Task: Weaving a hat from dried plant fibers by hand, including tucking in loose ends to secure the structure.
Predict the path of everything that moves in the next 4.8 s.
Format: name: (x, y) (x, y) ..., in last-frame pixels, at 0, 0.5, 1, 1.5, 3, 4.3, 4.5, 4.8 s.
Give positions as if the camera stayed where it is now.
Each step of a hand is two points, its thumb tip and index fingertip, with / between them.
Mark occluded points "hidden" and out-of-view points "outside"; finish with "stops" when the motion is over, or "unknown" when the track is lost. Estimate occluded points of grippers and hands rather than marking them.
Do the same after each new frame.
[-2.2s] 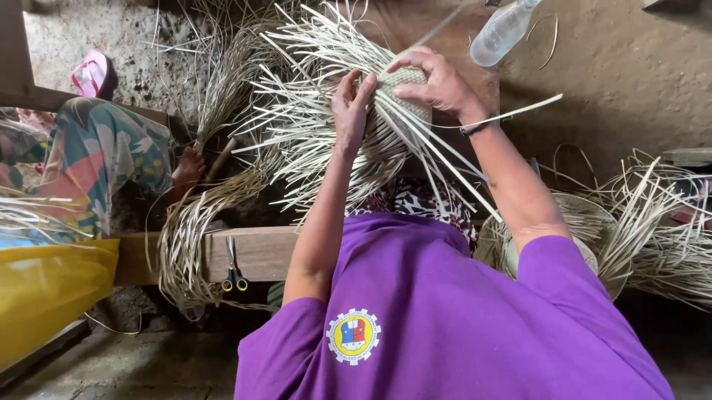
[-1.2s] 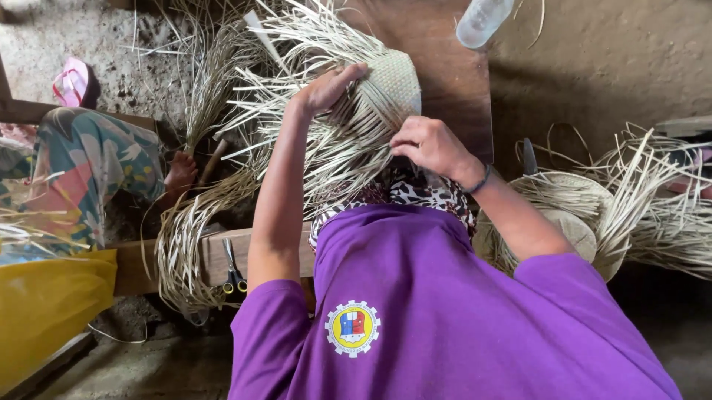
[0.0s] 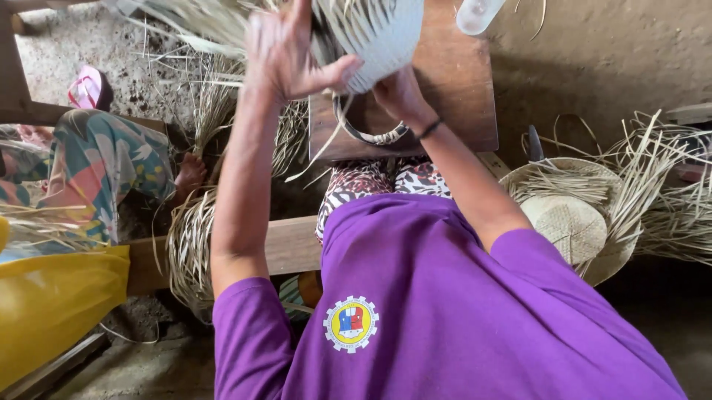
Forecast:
partly woven straw hat: (358, 31) (364, 71) (365, 72) (373, 77) (376, 72) stops
clear glass bottle: (478, 11) (478, 11) (478, 11) (478, 11) outside (481, 51) stops
right hand: (373, 85)/(366, 82) (410, 128)/(402, 119) (417, 73)/(391, 66) (414, 71)/(397, 64) (461, 2)/outside (384, 97)/(392, 87) (381, 98)/(389, 85) (347, 87)/(367, 44)

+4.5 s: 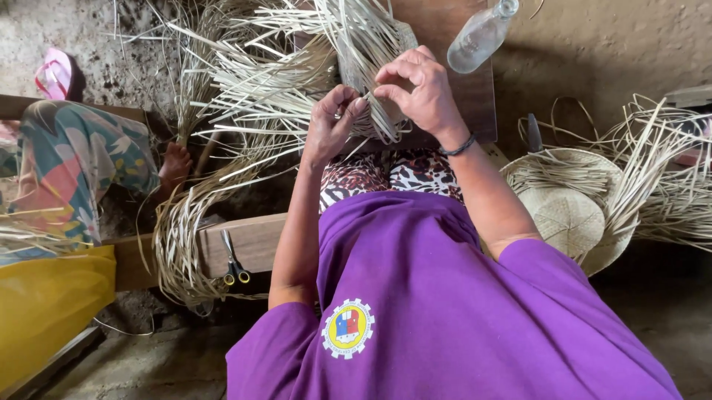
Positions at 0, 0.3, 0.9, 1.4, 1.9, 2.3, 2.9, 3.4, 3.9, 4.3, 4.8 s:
left hand: (363, 102)/(357, 111) (363, 100)/(358, 106) (293, 138)/(290, 139) (357, 107)/(343, 116) (374, 90)/(356, 93) (374, 91)/(352, 50) (369, 93)/(346, 63) (369, 90)/(352, 70) (369, 88)/(349, 65) stops
right hand: (372, 95)/(380, 81) (335, 83)/(356, 33) (316, 48)/(337, 46) (318, 42)/(333, 44) outside (388, 70)/(379, 63) (364, 95)/(371, 82) (375, 82)/(374, 77) (386, 99)/(381, 89) (378, 81)/(377, 73) (374, 70)/(371, 68)

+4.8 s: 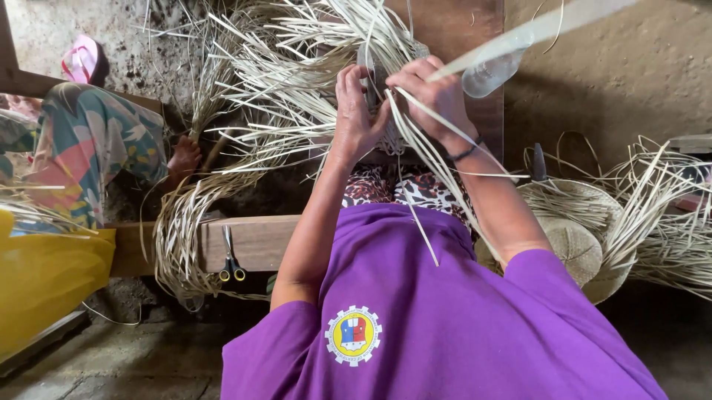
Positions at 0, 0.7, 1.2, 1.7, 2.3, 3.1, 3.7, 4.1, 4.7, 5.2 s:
partly woven straw hat: (378, 76) (393, 80) (395, 80) (393, 79) (393, 77) (392, 73) (393, 77) (393, 82) (388, 82) (386, 86)
left hand: (390, 98)/(370, 71) (403, 97)/(407, 74) (400, 99)/(390, 49) (406, 91)/(395, 58) (407, 92)/(397, 59) (406, 87)/(375, 40) (404, 86)/(408, 69) (414, 80)/(409, 73) (337, 3)/(343, 29) (391, 95)/(372, 116)
right hand: (393, 82)/(390, 80) (419, 87)/(415, 71) (413, 103)/(404, 91) (403, 77)/(402, 72) (415, 79)/(409, 73) (414, 84)/(416, 75) (429, 70)/(429, 63) (426, 86)/(421, 88) (425, 103)/(432, 103) (417, 78)/(427, 89)

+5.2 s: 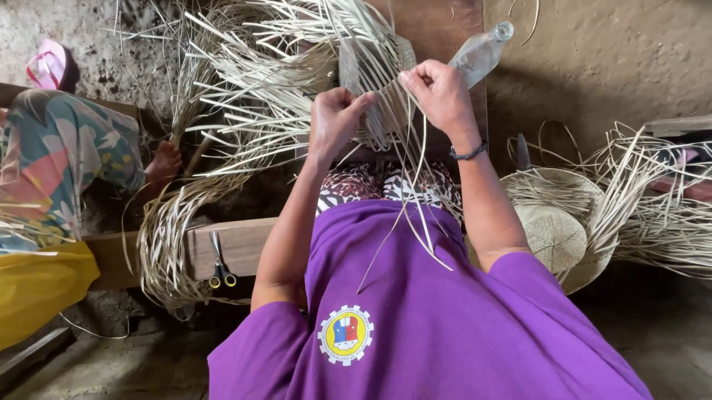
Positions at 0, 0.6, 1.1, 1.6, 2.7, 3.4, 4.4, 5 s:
left hand: (374, 93)/(357, 115) (373, 94)/(352, 113) (366, 98)/(355, 108) (363, 97)/(356, 104) (358, 99)/(348, 112) (355, 100)/(355, 91) (363, 96)/(343, 70) (363, 96)/(329, 57)
right hand: (400, 75)/(411, 86) (424, 84)/(421, 80) (321, 149)/(321, 147) (443, 73)/(423, 116) (391, 110)/(405, 61) (358, 77)/(356, 70) (380, 90)/(370, 76) (364, 100)/(363, 87)

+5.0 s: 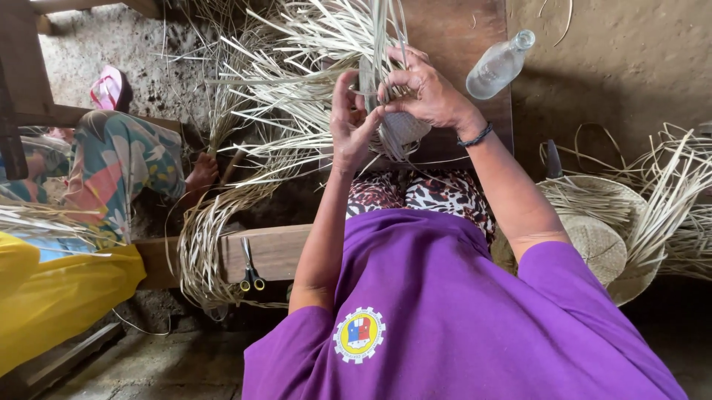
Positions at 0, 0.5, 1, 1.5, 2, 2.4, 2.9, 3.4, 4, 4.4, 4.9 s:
left hand: (382, 107)/(350, 72) (382, 104)/(361, 74) (385, 105)/(360, 74) (388, 104)/(360, 78) (396, 99)/(361, 71) (394, 102)/(366, 59) (392, 95)/(359, 70) (400, 92)/(358, 68) (400, 83)/(358, 38) (401, 89)/(359, 43) (401, 91)/(355, 45)
right hand: (384, 110)/(383, 98) (390, 116)/(389, 107) (400, 100)/(394, 99) (389, 82)/(388, 80) (411, 91)/(404, 84) (401, 100)/(389, 74) (397, 96)/(403, 94) (390, 62)/(386, 58) (392, 89)/(397, 78) (411, 103)/(406, 91) (407, 89)/(410, 87)

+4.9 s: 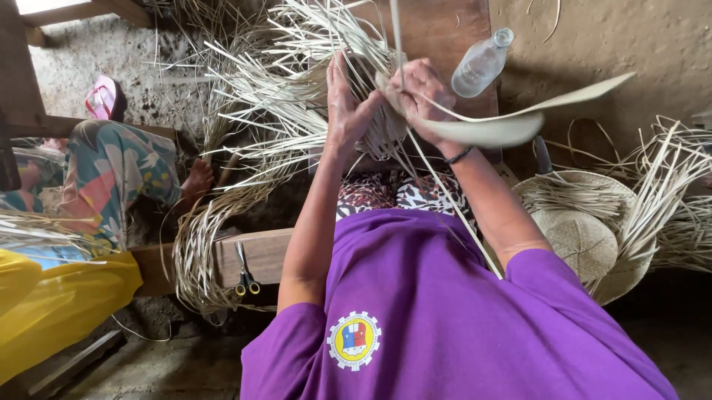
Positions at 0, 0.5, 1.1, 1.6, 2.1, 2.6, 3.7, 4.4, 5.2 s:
left hand: (383, 93)/(337, 49) (387, 90)/(366, 58) (385, 88)/(383, 75) (385, 84)/(385, 75) (383, 83)/(379, 76) (361, 53)/(359, 59) (370, 96)/(350, 118) (360, 98)/(352, 119) (356, 110)/(344, 114)
right hand: (387, 91)/(391, 89) (389, 84)/(386, 81) (401, 65)/(404, 63) (381, 70)/(390, 68) (407, 96)/(402, 98) (395, 85)/(390, 79) (396, 75)/(396, 76) (302, 160)/(304, 156) (291, 185)/(293, 184)

